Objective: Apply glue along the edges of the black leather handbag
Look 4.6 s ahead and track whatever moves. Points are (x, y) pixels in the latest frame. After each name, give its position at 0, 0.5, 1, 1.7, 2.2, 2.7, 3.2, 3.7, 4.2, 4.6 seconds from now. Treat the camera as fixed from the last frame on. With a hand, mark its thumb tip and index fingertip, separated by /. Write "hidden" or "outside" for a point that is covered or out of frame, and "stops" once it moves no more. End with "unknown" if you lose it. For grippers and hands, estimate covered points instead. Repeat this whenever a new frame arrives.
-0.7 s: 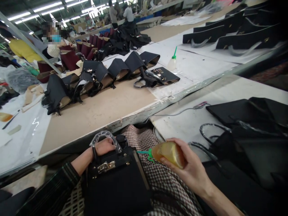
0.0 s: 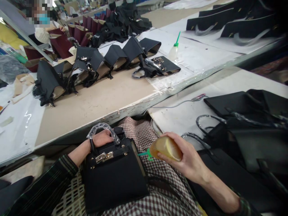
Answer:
black leather handbag: (115, 174) (116, 175) (116, 176) (114, 158) (119, 162) (121, 172) (120, 174) (122, 178) stops
amber glue bottle with green nozzle: (165, 149) (170, 159) (171, 160) (180, 147) (178, 153) (167, 148) (167, 149) (168, 151) (169, 149) (169, 154)
left hand: (119, 141)/(123, 141) (120, 141)/(123, 141) (120, 141)/(124, 139) (114, 138)/(119, 132) (117, 151)/(119, 147) (118, 176)/(122, 174) (119, 179)/(126, 179) (122, 197)/(127, 189) (125, 206)/(130, 194) (122, 200)/(130, 193)
right hand: (158, 152)/(161, 137) (163, 165)/(163, 148) (165, 165)/(165, 149) (178, 143)/(175, 140) (175, 152)/(177, 143) (162, 149)/(164, 140) (162, 150)/(164, 140) (164, 150)/(165, 143) (164, 144)/(165, 144) (165, 149)/(165, 151)

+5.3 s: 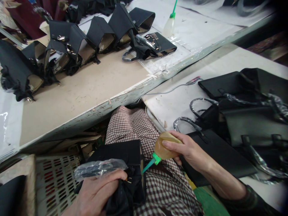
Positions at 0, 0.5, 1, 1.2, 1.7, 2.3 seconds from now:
black leather handbag: (117, 170) (117, 169) (117, 170) (117, 171) (115, 167) (95, 155)
amber glue bottle with green nozzle: (167, 146) (165, 142) (177, 152) (179, 156) (176, 139) (178, 175)
left hand: (115, 191)/(125, 183) (117, 193)/(125, 182) (116, 187)/(125, 182) (116, 187)/(123, 183) (112, 172)/(123, 169) (76, 147)/(76, 138)
right hand: (162, 142)/(160, 142) (160, 139)/(162, 137) (172, 147)/(168, 145) (174, 151)/(168, 149) (178, 134)/(173, 134) (187, 162)/(160, 165)

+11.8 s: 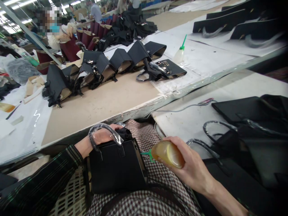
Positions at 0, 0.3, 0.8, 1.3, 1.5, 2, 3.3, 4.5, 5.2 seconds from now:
black leather handbag: (117, 165) (116, 165) (117, 166) (117, 166) (117, 166) (117, 167) (114, 164) (114, 166) (115, 173)
amber glue bottle with green nozzle: (167, 154) (173, 150) (166, 149) (165, 149) (169, 150) (168, 157) (182, 155) (162, 147) (162, 157)
left hand: (123, 141)/(128, 135) (124, 141)/(128, 136) (124, 141)/(127, 136) (124, 142)/(128, 136) (124, 143)/(128, 137) (124, 143)/(128, 137) (113, 159)/(117, 158) (117, 172)/(118, 174) (113, 183)/(117, 188)
right hand: (162, 157)/(164, 141) (166, 150)/(172, 137) (159, 152)/(166, 136) (158, 154)/(164, 137) (160, 154)/(167, 138) (161, 161)/(166, 144) (178, 152)/(178, 147) (157, 147)/(163, 138) (156, 158)/(161, 147)

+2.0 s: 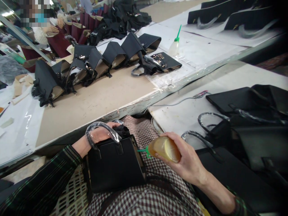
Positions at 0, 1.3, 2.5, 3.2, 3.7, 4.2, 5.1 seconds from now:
black leather handbag: (115, 163) (110, 160) (111, 162) (113, 169) (113, 170) (115, 167) (117, 166)
amber glue bottle with green nozzle: (164, 149) (177, 147) (158, 140) (159, 150) (164, 149) (162, 158) (169, 166)
left hand: (121, 139)/(125, 132) (109, 156)/(114, 154) (115, 167)/(116, 170) (111, 179)/(115, 183) (112, 180)/(115, 185) (113, 178)/(116, 181) (113, 175)/(116, 176)
right hand: (158, 154)/(161, 137) (174, 144)/(174, 139) (153, 141)/(159, 132) (153, 151)/(157, 141) (159, 145)/(162, 142) (158, 153)/(158, 151) (165, 160)/(164, 155)

